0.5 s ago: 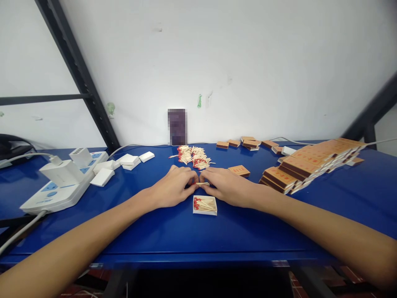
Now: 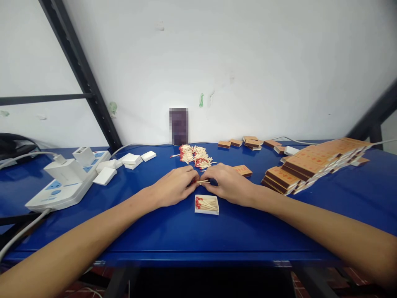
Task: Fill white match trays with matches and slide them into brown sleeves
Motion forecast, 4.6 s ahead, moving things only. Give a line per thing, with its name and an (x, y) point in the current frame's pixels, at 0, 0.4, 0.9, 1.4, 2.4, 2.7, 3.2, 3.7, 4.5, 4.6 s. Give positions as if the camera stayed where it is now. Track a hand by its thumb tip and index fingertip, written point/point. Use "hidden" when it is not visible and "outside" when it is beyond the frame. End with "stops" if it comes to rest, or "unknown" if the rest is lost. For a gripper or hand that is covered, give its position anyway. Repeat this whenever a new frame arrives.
small bunch of red-tipped matches: (203, 182) (203, 181) (203, 180) (202, 180) (203, 199) (203, 199) hidden hidden hidden hidden
left hand: (200, 183)/(196, 186) (198, 183)/(194, 186) (197, 181)/(194, 185) (197, 182)/(195, 186) (205, 217)/(203, 196) (202, 214)/(199, 199) (200, 203)/(199, 196) (204, 201)/(197, 198) (198, 205)/(201, 198) (199, 207)/(200, 198)
right hand: (203, 184)/(201, 186) (204, 183)/(202, 186) (204, 182)/(203, 183) (205, 182)/(202, 183) (212, 198)/(210, 203) (210, 203)/(209, 206) (211, 193)/(209, 197) (208, 196)/(209, 197) (208, 209)/(208, 199) (208, 209)/(206, 200)

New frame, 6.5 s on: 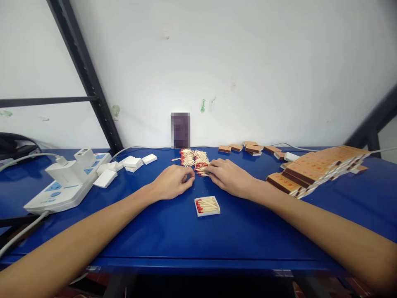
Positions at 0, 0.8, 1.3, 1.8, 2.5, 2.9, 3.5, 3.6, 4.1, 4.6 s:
small bunch of red-tipped matches: (202, 171) (203, 175) (204, 176) (203, 177) (202, 177) (202, 178) (204, 189) stops
left hand: (192, 180)/(193, 182) (193, 179)/(199, 171) (194, 181)/(197, 177) (198, 181)/(195, 184) (199, 186)/(195, 190) (192, 179)/(194, 182) (195, 183)/(194, 186) (195, 181)/(192, 186) (196, 179)/(196, 184) (194, 181)/(198, 184)
right hand: (210, 175)/(204, 174) (207, 178)/(200, 171) (209, 182)/(203, 176) (213, 179)/(211, 181) (210, 177)/(209, 179) (208, 176)/(208, 178) (210, 180)/(210, 180) (210, 180)/(210, 181) (209, 178)/(209, 182) (205, 182)/(208, 187)

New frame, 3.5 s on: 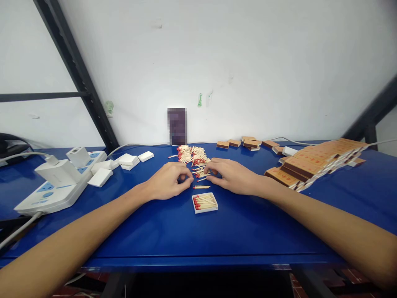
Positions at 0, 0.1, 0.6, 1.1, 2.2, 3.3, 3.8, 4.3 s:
small bunch of red-tipped matches: (202, 186) (202, 186) (202, 186) (202, 186) (199, 183) (202, 199) (203, 199) hidden
left hand: (192, 180)/(191, 183) (192, 178)/(189, 183) (193, 176)/(193, 181) (191, 178)/(195, 180) (199, 183)/(193, 187) (205, 204)/(198, 204) (201, 217)/(199, 201) (200, 214)/(196, 200)
right hand: (208, 176)/(207, 176) (207, 176)/(207, 177) (206, 175)/(206, 179) (202, 179)/(205, 184) (200, 184)/(207, 187) (208, 203)/(217, 207) (211, 201)/(216, 203) (211, 199)/(216, 203)

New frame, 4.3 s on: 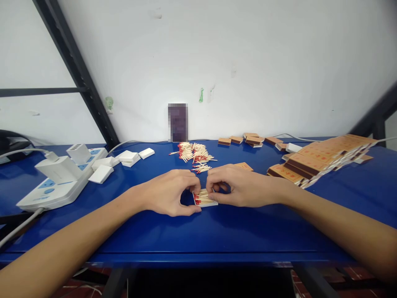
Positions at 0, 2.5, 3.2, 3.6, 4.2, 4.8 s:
white tray filled with matches: (205, 199) (209, 189) (208, 188) (209, 190) hidden hidden
brown matchbox sleeve: (243, 166) (237, 170) (229, 190) (226, 190) (206, 190) (207, 201)
left hand: (200, 211)/(197, 197) (201, 192)/(207, 189) (201, 193)/(205, 190) (203, 197)/(209, 185) (202, 202)/(204, 180) (200, 213)/(188, 194)
right hand: (212, 196)/(218, 200) (240, 178)/(235, 172) (232, 204)/(230, 190) (230, 200)/(228, 186) (208, 203)/(203, 185) (217, 207)/(213, 199)

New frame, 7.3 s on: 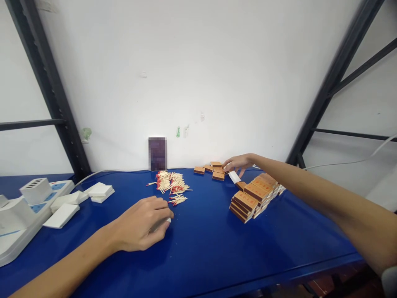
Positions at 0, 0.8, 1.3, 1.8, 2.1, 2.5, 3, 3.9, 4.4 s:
empty white match tray: (164, 222) (165, 222) (165, 222) (164, 224) (164, 225) (165, 226) (165, 229) (163, 244) (163, 244)
empty white match tray: (234, 176) (235, 177) (236, 174) (231, 178) (229, 179) (207, 159) (102, 192) stops
brown matchbox sleeve: (241, 185) (241, 185) (241, 185) (242, 182) (242, 181) (217, 167) (162, 168) (198, 217) (212, 247)
left hand: (166, 224)/(172, 225) (169, 224)/(172, 225) (169, 223)/(172, 225) (169, 225)/(172, 226) (170, 225)/(172, 226) (170, 226)/(173, 227) (170, 229)/(178, 226) (162, 208)/(163, 212) (166, 214)/(166, 220)

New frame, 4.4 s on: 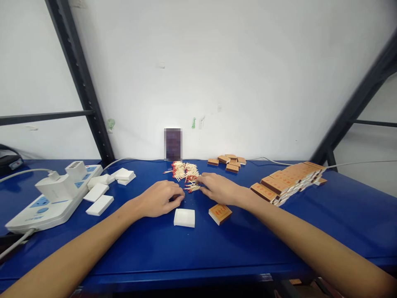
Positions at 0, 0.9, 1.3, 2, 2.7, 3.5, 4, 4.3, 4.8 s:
small bunch of red-tipped matches: (193, 188) (196, 198) (196, 199) (196, 199) (197, 199) (196, 201) (198, 203) (199, 204) (199, 207)
left hand: (183, 197)/(182, 203) (184, 198)/(185, 202) (183, 201)/(183, 206) (185, 196)/(182, 203) (195, 208)/(190, 209) (188, 197)/(190, 199) (190, 200)/(191, 202) (191, 198)/(182, 203) (189, 193)/(183, 200)
right hand: (200, 187)/(197, 187) (201, 196)/(201, 199) (203, 204)/(203, 206) (205, 204)/(204, 207) (202, 199)/(203, 202) (203, 204)/(204, 207) (203, 199)/(203, 202) (202, 200)/(202, 204) (203, 197)/(202, 200)

